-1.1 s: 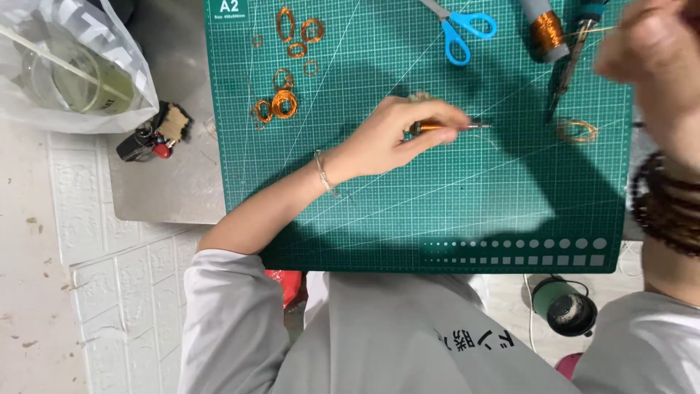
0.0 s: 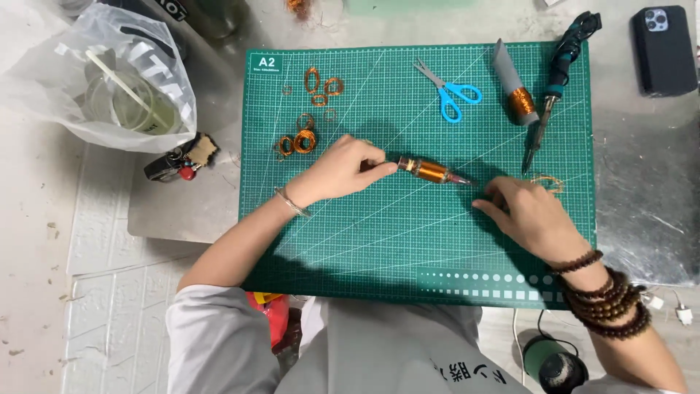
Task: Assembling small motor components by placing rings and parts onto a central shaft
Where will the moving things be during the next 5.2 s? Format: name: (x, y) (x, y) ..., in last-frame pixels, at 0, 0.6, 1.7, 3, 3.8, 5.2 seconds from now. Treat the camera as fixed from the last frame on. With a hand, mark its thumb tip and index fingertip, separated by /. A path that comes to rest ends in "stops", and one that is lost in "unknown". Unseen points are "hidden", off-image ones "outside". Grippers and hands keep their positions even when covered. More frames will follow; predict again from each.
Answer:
copper-wound motor rotor on shaft: (431, 171) (435, 170) (444, 163) stops
loose loop of thin copper wire: (546, 184) hidden hidden hidden (507, 167) hidden
left hand: (396, 168)/(365, 181) (401, 172)/(413, 171) (405, 172)/(388, 175) (368, 164)/(363, 172) (289, 158)/(283, 160) (389, 189)/(403, 166)
right hand: (477, 206)/(492, 205) (485, 202)/(465, 188) (495, 165)/(505, 184) (542, 160)/(538, 160) (563, 163)/(567, 183) (548, 142)/(536, 129)

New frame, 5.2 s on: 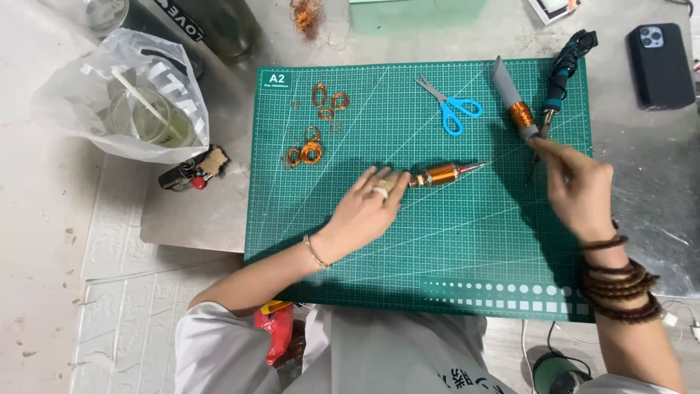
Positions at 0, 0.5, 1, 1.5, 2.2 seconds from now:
left hand: (393, 200)/(407, 177) (393, 182)/(392, 182) (391, 180)/(388, 179) (382, 183)/(388, 179) (229, 181)/(231, 183)
right hand: (547, 154)/(535, 141) (575, 133)/(560, 128) outside/(680, 104) (413, 184)/(414, 175) (418, 188)/(410, 170)

